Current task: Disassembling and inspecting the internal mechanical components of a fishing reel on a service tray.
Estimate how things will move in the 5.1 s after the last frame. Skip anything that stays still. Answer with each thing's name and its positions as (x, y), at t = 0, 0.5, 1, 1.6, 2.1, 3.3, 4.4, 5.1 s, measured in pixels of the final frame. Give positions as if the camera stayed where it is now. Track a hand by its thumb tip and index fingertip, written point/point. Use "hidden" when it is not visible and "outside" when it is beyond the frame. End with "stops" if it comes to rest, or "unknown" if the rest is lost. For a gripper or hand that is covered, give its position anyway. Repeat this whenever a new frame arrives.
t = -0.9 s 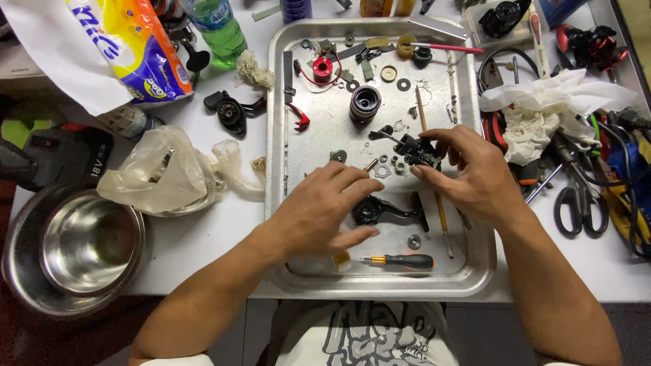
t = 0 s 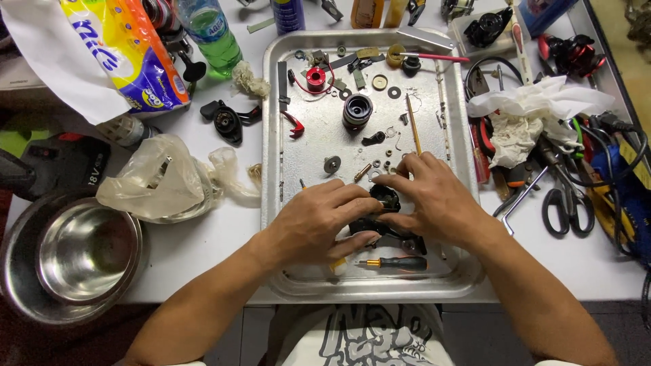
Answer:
black fishing reel body with shaft: (386, 198) (383, 211) stops
white tissue sheet: (539, 100) (539, 100) (558, 33) (366, 171) (351, 190) (359, 187) (375, 187) (387, 174)
left hand: (376, 234)/(381, 209) (351, 202)/(358, 171) (258, 153)/(335, 114) (368, 169)/(373, 157) (351, 165)/(354, 154) (361, 182)/(358, 175) (358, 186)/(359, 174) (357, 177)/(358, 152)
right hand: (381, 216)/(377, 182) (536, 108)/(568, 77) (552, 87)/(563, 87) (378, 177)/(379, 142) (363, 200)/(366, 168) (369, 191)/(365, 167) (383, 180)/(377, 170) (402, 166)/(398, 158)

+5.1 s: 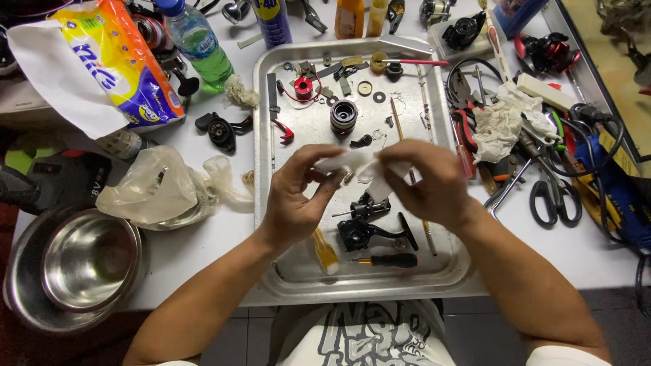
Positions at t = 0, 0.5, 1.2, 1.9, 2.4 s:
black fishing reel body with shaft: (370, 208) (370, 208) (369, 201) (369, 166) (355, 175)
white tissue sheet: (364, 169) (515, 74) (528, 91) stops
left hand: (341, 175)/(339, 151) (364, 207)/(364, 172) (356, 213)/(361, 180) (356, 181)/(356, 152) (345, 167)/(354, 156)
right hand: (384, 163)/(380, 155) (490, 90)/(511, 73) (377, 221)/(369, 185) (364, 190)/(379, 152) (378, 189)/(368, 161)

